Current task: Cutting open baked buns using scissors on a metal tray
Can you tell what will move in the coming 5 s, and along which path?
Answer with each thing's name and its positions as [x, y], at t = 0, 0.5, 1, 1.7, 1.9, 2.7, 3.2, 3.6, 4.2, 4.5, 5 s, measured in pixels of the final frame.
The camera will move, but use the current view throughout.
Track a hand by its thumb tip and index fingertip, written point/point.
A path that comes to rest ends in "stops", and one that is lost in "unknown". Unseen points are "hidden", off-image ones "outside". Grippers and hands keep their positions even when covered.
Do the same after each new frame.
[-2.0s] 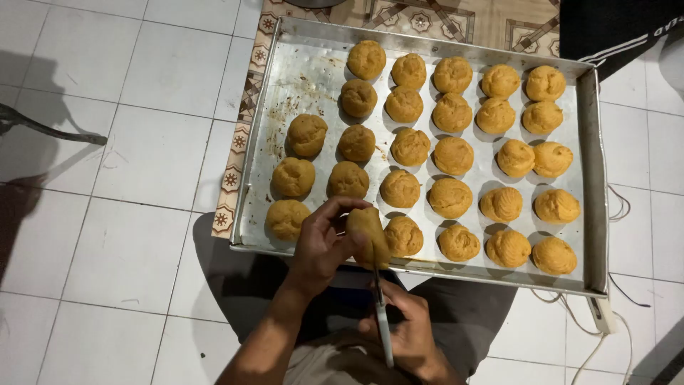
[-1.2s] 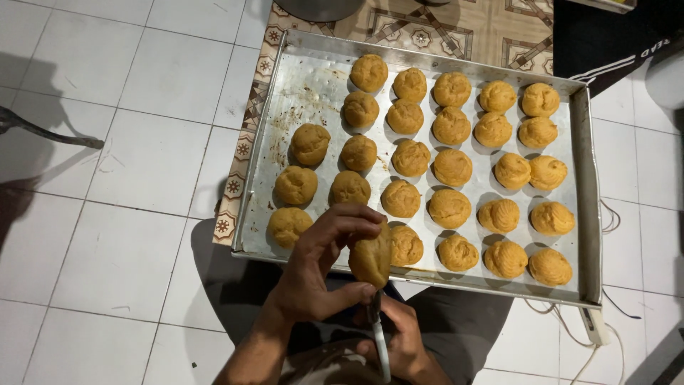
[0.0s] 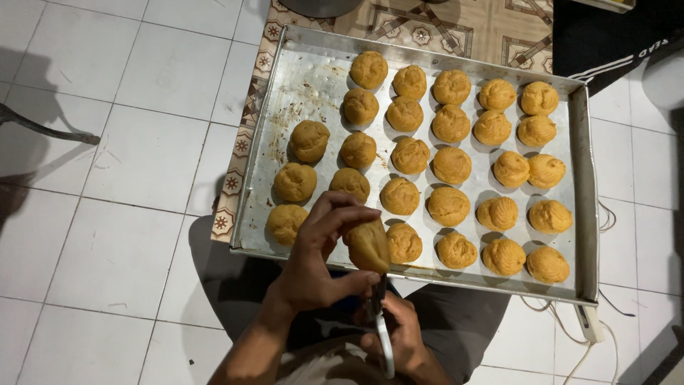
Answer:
gray-handled kitchen scissors: [378, 312] [377, 308] [378, 309] [376, 314] [385, 318] [424, 303] [420, 302] [431, 289] [441, 268] [435, 266] [435, 261]
golden baked bun: [368, 244] [365, 239] [366, 241] [347, 221] [344, 217] [354, 231] [354, 233] [355, 235] [381, 267] [378, 275] [377, 281]
left hand: [379, 275]/[377, 214] [375, 263]/[369, 209] [375, 266]/[373, 212] [361, 249]/[350, 194] [357, 245]/[351, 191] [350, 239]/[344, 207] [355, 252]/[362, 214] [361, 245]/[352, 210] [390, 269]/[379, 241] [381, 260]/[372, 249] [381, 295]/[380, 251]
right hand: [367, 339]/[362, 300] [360, 334]/[362, 295] [361, 336]/[363, 295] [368, 351]/[365, 310] [376, 352]/[372, 311] [410, 333]/[404, 303] [405, 330]/[401, 299] [406, 305]/[414, 280] [389, 294]/[423, 256] [387, 298]/[417, 255] [394, 297]/[416, 253]

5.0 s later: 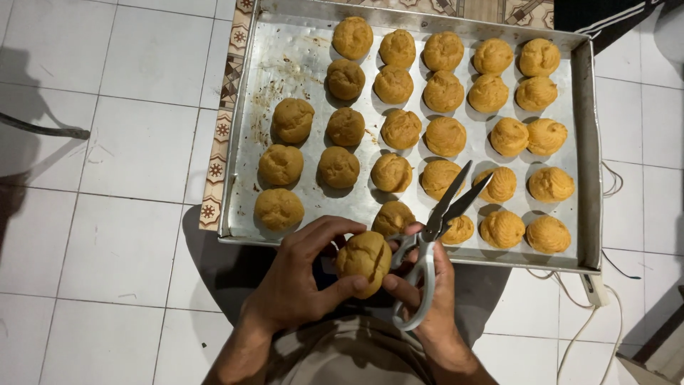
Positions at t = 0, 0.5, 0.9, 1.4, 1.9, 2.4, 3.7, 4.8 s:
gray-handled kitchen scissors: [427, 237] [433, 243] [428, 247] [435, 240] [446, 244] [441, 245] [444, 256] [447, 262]
golden baked bun: [363, 263] [356, 267] [352, 285] [364, 246] [370, 252] [365, 254] [365, 263] [363, 269]
left hand: [368, 277]/[366, 231] [354, 251]/[365, 244] [366, 244]/[354, 267] [376, 271]/[368, 221] [383, 290]/[373, 222] [375, 286]/[378, 229] [355, 262]/[383, 249] [341, 272]/[382, 246]
right hand: [386, 277]/[408, 230] [387, 280]/[414, 236] [380, 285]/[405, 243] [391, 260]/[417, 235] [394, 270]/[428, 237] [386, 274]/[420, 238] [388, 288]/[427, 245] [390, 297]/[430, 250]

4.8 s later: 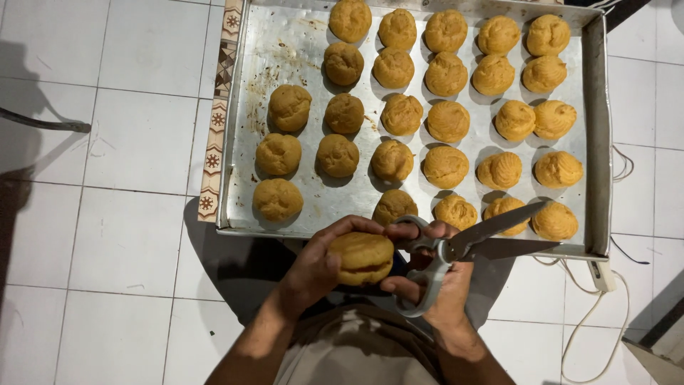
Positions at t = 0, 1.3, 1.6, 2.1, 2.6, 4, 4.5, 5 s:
gray-handled kitchen scissors: [447, 251] [440, 230] [444, 224] [458, 227] [453, 234] [367, 292] [366, 290] [368, 286]
golden baked bun: [361, 259] [366, 238] [358, 229] [336, 202] [338, 209] [338, 209] [338, 209] hidden
golden baked bun: [337, 156] [337, 156] [337, 156] [337, 156] [339, 155] [318, 185] [318, 188] [326, 193]
left hand: [334, 264]/[379, 236] [358, 225]/[370, 223] [364, 244]/[356, 211] [354, 207]/[331, 184] [362, 172]/[327, 137] [305, 162]/[323, 158] [308, 165]/[325, 162] [317, 173]/[335, 170]
right hand: [387, 287]/[429, 239] [390, 254]/[421, 223] [399, 243]/[424, 217] [414, 244]/[438, 222] [410, 254]/[432, 228] [361, 333]/[349, 285] [361, 332]/[350, 289] [365, 325]/[353, 291]

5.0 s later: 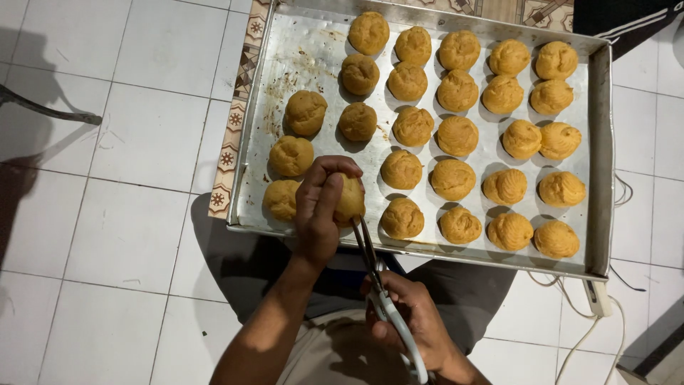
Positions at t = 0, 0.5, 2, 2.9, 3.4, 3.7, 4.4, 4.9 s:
gray-handled kitchen scissors: [379, 291] [380, 286] [378, 281] [376, 284] [377, 280] [378, 278] stops
golden baked bun: [345, 198] [352, 205] [354, 205] [348, 209] [359, 217] [358, 216] [361, 212] [359, 209]
left hand: [337, 178]/[354, 176] [346, 186]/[361, 183] [334, 186]/[356, 174] [341, 187]/[358, 189] [355, 202]/[373, 200] [355, 201]/[374, 198] [360, 198]/[373, 189] [342, 184]/[368, 187]
right hand: [376, 328]/[363, 295] [373, 318]/[364, 291] [360, 303]/[362, 271] [365, 311]/[361, 276] [365, 303]/[360, 276] [367, 304]/[362, 280] [360, 294]/[361, 273] [356, 293]/[363, 255]

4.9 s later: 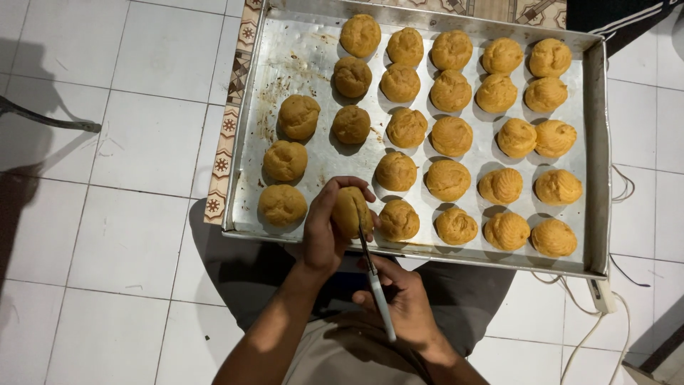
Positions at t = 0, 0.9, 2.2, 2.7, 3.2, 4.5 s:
gray-handled kitchen scissors: [373, 276] [366, 284] [371, 272] [370, 273] [372, 279] [366, 292]
golden baked bun: [352, 212] [338, 209] [344, 216] [343, 218] [341, 220] [321, 193]
left hand: [335, 187]/[362, 189] [325, 184]/[347, 185] [343, 200]/[361, 200] [337, 200]/[356, 198] [339, 201]/[354, 205] [307, 183]/[320, 169]
right hand: [353, 295]/[360, 256] [350, 305]/[352, 269] [364, 302]/[354, 282] [363, 301]/[354, 284] [369, 306]/[357, 286] [361, 323]/[354, 289]

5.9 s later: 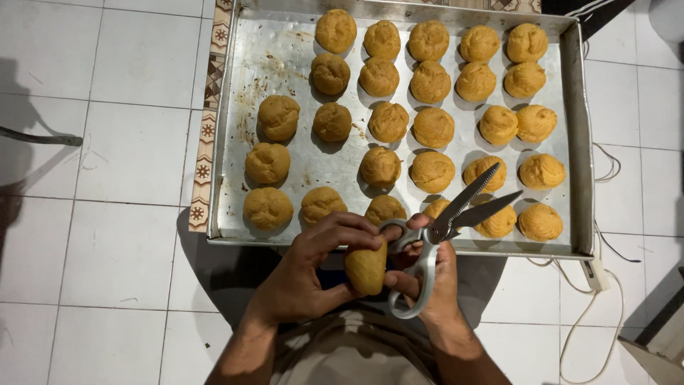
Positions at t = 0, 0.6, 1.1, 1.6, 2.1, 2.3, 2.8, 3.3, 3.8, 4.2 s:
gray-handled kitchen scissors: [433, 236] [383, 297] [377, 291] [365, 285] [370, 280] [370, 279] [367, 277] [368, 291] [408, 293] [401, 291]
golden baked bun: [366, 264] [336, 206] [333, 206] [337, 223] [336, 217] [337, 215] [338, 216] [320, 210] [317, 194] [332, 164]
left hand: [363, 279]/[379, 245] [351, 226]/[332, 188] [339, 216]/[331, 179] [326, 209]/[341, 200] [328, 201]/[338, 191] [329, 200]/[339, 190] [329, 199]/[341, 190] [316, 200]/[318, 179] [339, 202]/[326, 168] [345, 184]/[337, 144]
right hand: [386, 279]/[412, 227] [369, 327]/[367, 296] [364, 321]/[365, 279] [351, 312]/[350, 274] [354, 303]/[352, 269] [355, 300]/[352, 261] [349, 300]/[349, 261] [360, 320]/[349, 288] [408, 331]/[392, 291] [396, 327]/[384, 288]

